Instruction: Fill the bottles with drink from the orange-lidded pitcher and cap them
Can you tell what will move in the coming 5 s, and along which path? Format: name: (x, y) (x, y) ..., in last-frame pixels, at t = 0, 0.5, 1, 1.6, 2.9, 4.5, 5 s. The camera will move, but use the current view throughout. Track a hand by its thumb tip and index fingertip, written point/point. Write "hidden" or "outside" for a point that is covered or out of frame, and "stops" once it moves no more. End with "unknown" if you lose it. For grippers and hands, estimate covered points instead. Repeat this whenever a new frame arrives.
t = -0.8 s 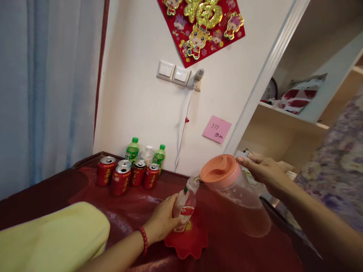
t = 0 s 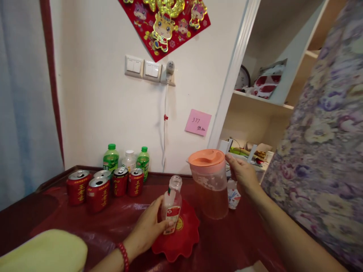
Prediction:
orange-lidded pitcher: (210, 184) (203, 174) (195, 174) stops
white bottle cap: hidden hidden hidden hidden (180, 178) (172, 180) (169, 184)
right hand: (227, 154)/(235, 169) (217, 157)/(220, 169) (209, 160)/(211, 172) (212, 164)/(211, 170) (177, 180)/(172, 172) (180, 180)/(175, 171) (194, 171)/(181, 167)

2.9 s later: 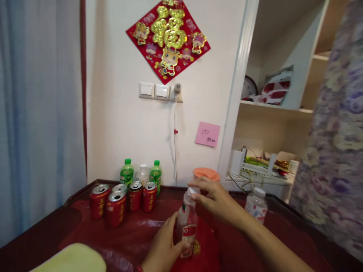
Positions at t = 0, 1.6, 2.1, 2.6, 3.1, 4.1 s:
white bottle cap: (193, 192) (186, 195) (182, 198) (185, 196) stops
right hand: (191, 195)/(185, 186) (194, 195)/(188, 185) (207, 185)/(194, 181) (194, 197)/(191, 186) (192, 198)/(192, 188) (245, 169)/(238, 170)

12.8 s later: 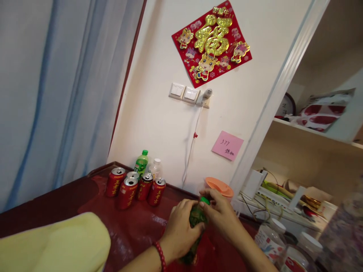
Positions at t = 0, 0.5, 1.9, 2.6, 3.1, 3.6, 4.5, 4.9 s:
orange-lidded pitcher: (217, 196) (217, 196) (217, 196) (217, 196) (216, 200) (218, 204) (260, 244) (250, 239)
green bottle cap: (204, 201) (206, 197) outside outside hidden hidden hidden hidden
left hand: (201, 225)/(201, 207) (202, 226)/(201, 207) (206, 216)/(201, 200) (201, 215)/(196, 199) (199, 227)/(195, 199) (195, 233)/(194, 202) (197, 236)/(199, 207) (198, 237)/(198, 208)
right hand: (202, 201)/(198, 194) (204, 196)/(200, 190) outside (236, 194)/(235, 189) (235, 197)/(232, 208) (240, 194)/(238, 206) (290, 211)/(295, 233) (275, 202)/(286, 225)

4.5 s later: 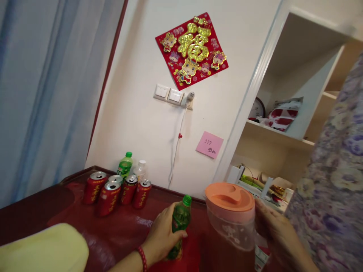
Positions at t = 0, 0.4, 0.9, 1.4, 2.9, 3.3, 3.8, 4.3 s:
orange-lidded pitcher: (231, 230) (223, 227) (221, 227) (220, 224) (219, 222) (220, 221) stops
right hand: (255, 199)/(259, 217) (244, 193)/(253, 211) (235, 188)/(243, 204) (234, 185)/(244, 201) (230, 180)/(239, 195) (228, 181)/(238, 195) (229, 180)/(237, 193) (229, 180)/(241, 194)

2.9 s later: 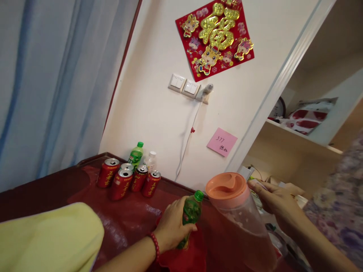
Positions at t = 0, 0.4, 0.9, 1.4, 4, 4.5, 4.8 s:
orange-lidded pitcher: (240, 221) (241, 221) (242, 221) (242, 220) (246, 217) stops
right hand: (249, 180)/(257, 197) (248, 180)/(255, 196) (249, 180)/(253, 193) (248, 180)/(259, 196) (250, 175)/(266, 191) (249, 175)/(264, 190) unknown

